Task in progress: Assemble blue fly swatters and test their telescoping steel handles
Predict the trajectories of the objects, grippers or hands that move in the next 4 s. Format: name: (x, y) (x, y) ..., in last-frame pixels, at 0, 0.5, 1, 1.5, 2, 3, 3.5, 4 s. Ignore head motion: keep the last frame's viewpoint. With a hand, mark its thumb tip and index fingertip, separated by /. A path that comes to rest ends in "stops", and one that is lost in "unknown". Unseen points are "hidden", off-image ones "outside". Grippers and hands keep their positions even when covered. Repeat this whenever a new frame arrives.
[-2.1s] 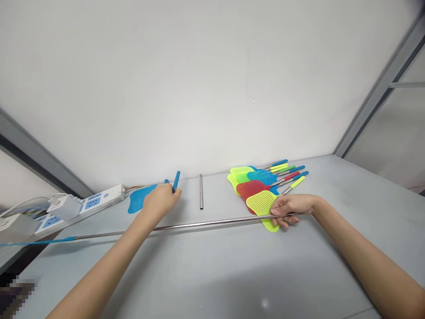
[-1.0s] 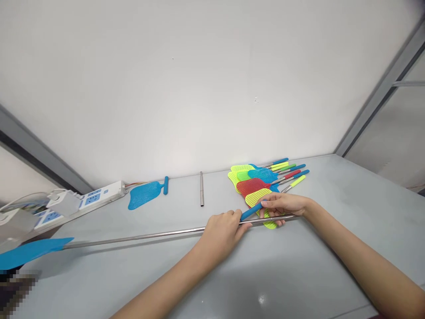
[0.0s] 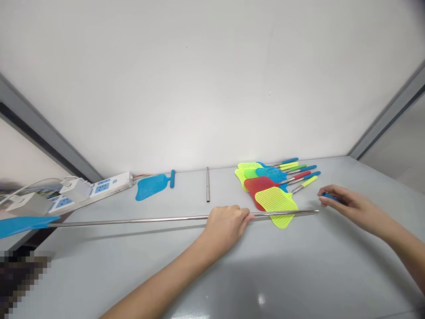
blue fly swatter with extended telescoping steel rod: (161, 220) (162, 220) (164, 218) (166, 219) (167, 231) (176, 222) (179, 227) (185, 228)
blue plastic handle grip: (306, 205) (336, 215) (342, 219) (334, 218) hidden hidden (321, 234) (344, 236)
left hand: (253, 216)/(242, 224) (254, 217)/(243, 226) (254, 219)/(243, 229) (253, 219)/(242, 228) (257, 229)/(251, 235) (275, 234)/(283, 233) (279, 242)/(285, 239) (287, 244)/(290, 240)

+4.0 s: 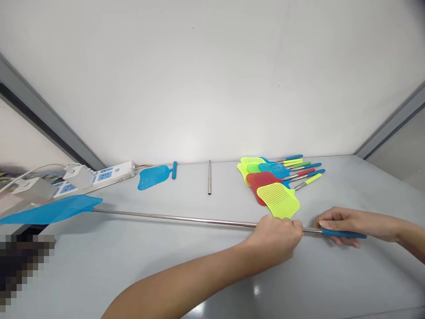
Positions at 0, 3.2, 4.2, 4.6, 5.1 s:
blue fly swatter with extended telescoping steel rod: (186, 219) (208, 212) (280, 227) (288, 222) (286, 212)
left hand: (286, 238)/(289, 235) (292, 230)/(295, 235) (225, 219)/(214, 225) (227, 221)/(220, 223) (211, 210)/(208, 218)

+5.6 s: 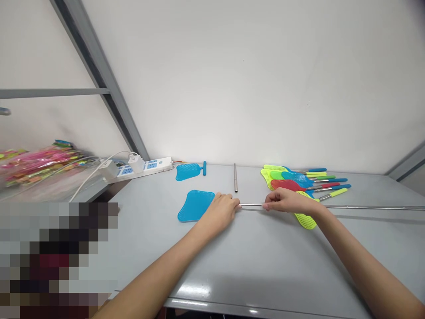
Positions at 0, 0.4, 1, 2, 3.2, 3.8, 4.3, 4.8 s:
blue fly swatter with extended telescoping steel rod: (311, 206) (310, 211) (309, 210) (305, 215) (298, 204) (296, 204) (300, 198) (300, 202)
left hand: (241, 205)/(235, 213) (245, 211)/(235, 219) (246, 210)/(237, 217) (246, 217)/(240, 222) (244, 208)/(236, 215) (241, 201)/(235, 205) (220, 181)/(213, 173) (225, 188)/(216, 185)
right hand: (264, 208)/(274, 213) (268, 211)/(278, 218) (277, 208)/(280, 218) (271, 215)/(286, 225) (254, 207)/(261, 216) (261, 203)/(265, 211) (270, 198)/(274, 206) (270, 203)/(276, 212)

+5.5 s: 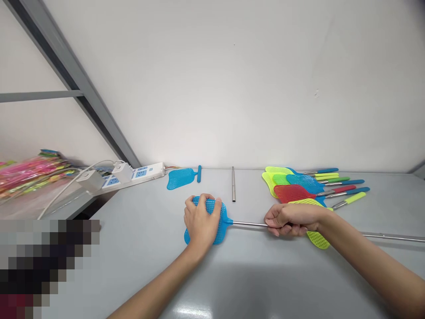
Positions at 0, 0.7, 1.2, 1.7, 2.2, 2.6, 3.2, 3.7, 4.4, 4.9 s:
blue fly swatter with extended telescoping steel rod: (315, 230) (317, 237) (316, 244) (316, 236) (316, 227) (316, 223) (319, 230) (319, 233) (314, 215) (314, 212)
left hand: (216, 200)/(213, 200) (217, 203)/(214, 203) (222, 207)/(220, 207) (215, 195)/(216, 193) (215, 194)/(215, 193) (218, 198)/(218, 197) (219, 201)/(219, 202) (222, 201)/(222, 202) (216, 192)/(217, 193) (213, 196)/(215, 197)
right hand: (269, 228)/(278, 234) (267, 235)/(275, 242) (258, 238)/(259, 248) (257, 226)/(259, 230) (262, 221)/(269, 230) (264, 221)/(276, 230) (261, 225)/(271, 236) (258, 227)/(268, 240) (270, 217)/(277, 220) (264, 216)/(269, 224)

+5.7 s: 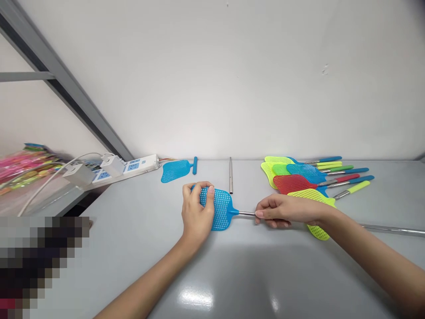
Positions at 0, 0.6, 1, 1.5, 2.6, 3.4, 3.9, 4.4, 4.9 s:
blue fly swatter with extended telescoping steel rod: (319, 222) (312, 201) (314, 195) (312, 202) (316, 208) (314, 210) (314, 213) (313, 201) (310, 201)
blue plastic handle grip: hidden (420, 201) outside (417, 196) hidden hidden hidden hidden (417, 195)
left hand: (211, 187)/(212, 186) (202, 181)/(202, 179) (200, 181)/(202, 180) (200, 186)/(201, 185) (204, 185)/(206, 185) (206, 192)/(208, 192) (205, 186)/(207, 186) (198, 181)/(201, 182) (198, 184)/(201, 185)
right hand: (257, 215)/(261, 225) (276, 206)/(283, 208) (277, 198)/(295, 202) (272, 202)/(287, 211) (273, 207)/(281, 219) (272, 216)/(280, 224) (274, 208)/(285, 219) (287, 202)/(300, 214) (282, 203)/(292, 216)

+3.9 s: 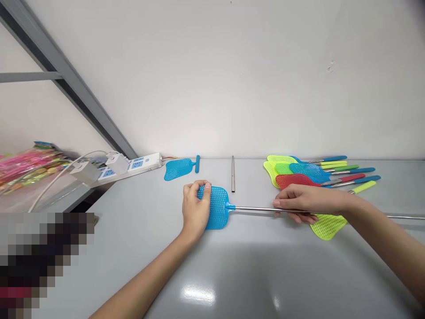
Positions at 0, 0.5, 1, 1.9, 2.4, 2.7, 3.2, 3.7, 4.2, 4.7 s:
blue fly swatter with extended telescoping steel rod: (317, 213) (317, 200) (313, 200) (314, 206) (313, 208) (312, 208) (313, 208) (314, 205) (316, 205) (307, 207)
left hand: (208, 185)/(210, 185) (201, 180)/(203, 181) (201, 183)/(203, 184) (197, 185)/(200, 187) (195, 186)/(192, 183) (196, 187)/(194, 185) (198, 187)/(199, 187) (206, 186)/(207, 186) (209, 187)/(209, 184) (218, 192)/(218, 187)
right hand: (276, 208)/(287, 219) (290, 202)/(303, 214) (285, 203)/(294, 215) (281, 207)/(287, 220) (283, 211)/(285, 222) (283, 213)/(284, 224) (284, 213)/(285, 224) (284, 207)/(281, 214) (286, 207)/(280, 211) (286, 209)/(277, 210)

